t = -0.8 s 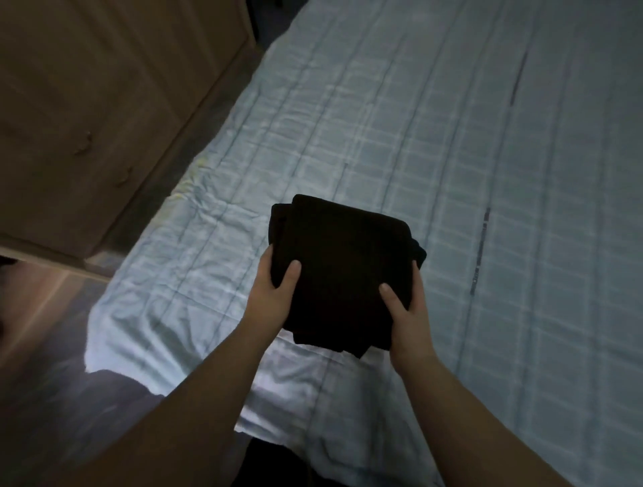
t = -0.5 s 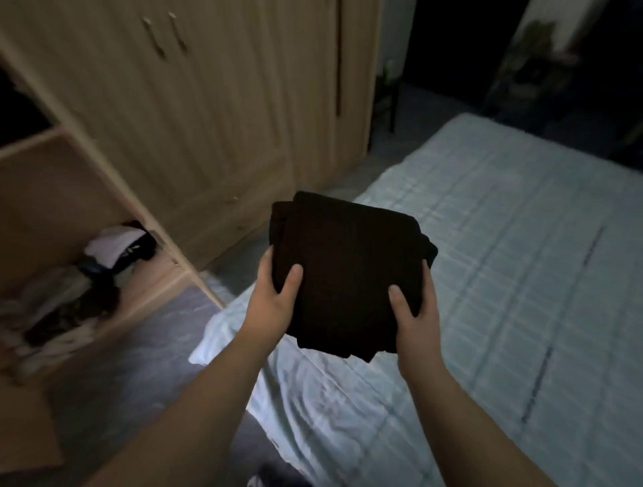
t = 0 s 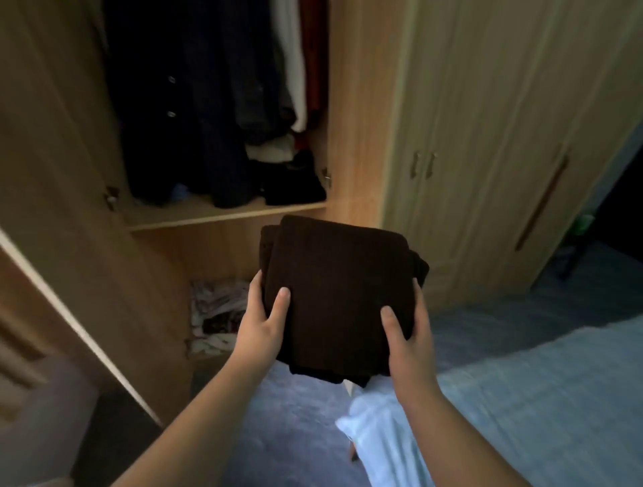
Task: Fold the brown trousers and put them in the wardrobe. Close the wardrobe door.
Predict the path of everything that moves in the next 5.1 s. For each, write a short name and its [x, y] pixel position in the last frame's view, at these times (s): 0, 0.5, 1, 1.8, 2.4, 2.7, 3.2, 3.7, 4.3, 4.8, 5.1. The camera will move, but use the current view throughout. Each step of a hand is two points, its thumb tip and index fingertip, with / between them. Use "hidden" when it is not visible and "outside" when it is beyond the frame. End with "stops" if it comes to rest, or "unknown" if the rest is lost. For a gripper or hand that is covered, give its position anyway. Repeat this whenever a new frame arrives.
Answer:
folded brown trousers: [340, 297] [264, 239] [284, 199] [290, 181] [295, 184] [299, 185] [297, 182] stops
wooden wardrobe door with brass handle: [362, 131] [362, 131] [362, 131] [362, 131] [362, 131] [362, 131] [362, 131] [362, 131] [362, 131] [369, 150] [357, 150]
left hand: [285, 286]/[265, 263] [215, 225]/[203, 215] [254, 183]/[244, 183] [269, 171]/[256, 172] [291, 169]/[292, 160] [294, 169]/[293, 161] [294, 167]/[293, 158] [302, 189]/[299, 171] [336, 213]/[335, 197] [321, 219]/[321, 202] [297, 221]/[298, 202]
right hand: [384, 304]/[411, 273] [286, 230]/[312, 214] [302, 186]/[317, 177] [301, 166]/[310, 156] [297, 166]/[298, 160] [300, 168]/[300, 160] [299, 167]/[299, 158] [307, 187]/[310, 168] [354, 231]/[361, 211] [356, 231]/[385, 208] [331, 234]/[347, 211]

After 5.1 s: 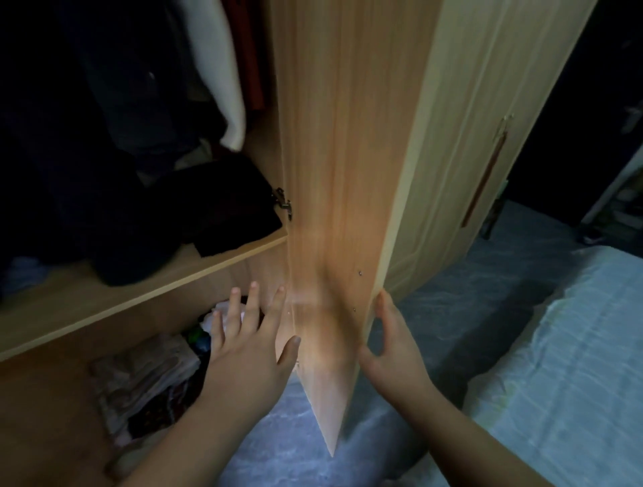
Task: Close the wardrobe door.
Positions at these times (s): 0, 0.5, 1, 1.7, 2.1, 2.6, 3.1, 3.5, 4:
wooden wardrobe door with brass handle: [347, 171] [225, 179] [219, 158] [210, 219] [226, 314] stops
left hand: [295, 335]/[280, 290] [104, 419]/[83, 354] [79, 366]/[21, 335] [60, 380]/outside outside unknown
right hand: [354, 336]/[369, 287] [180, 374]/[175, 309] [124, 338]/[132, 273] [121, 317]/[122, 262] outside outside outside [132, 413]/[112, 354] [167, 295]/[150, 258]

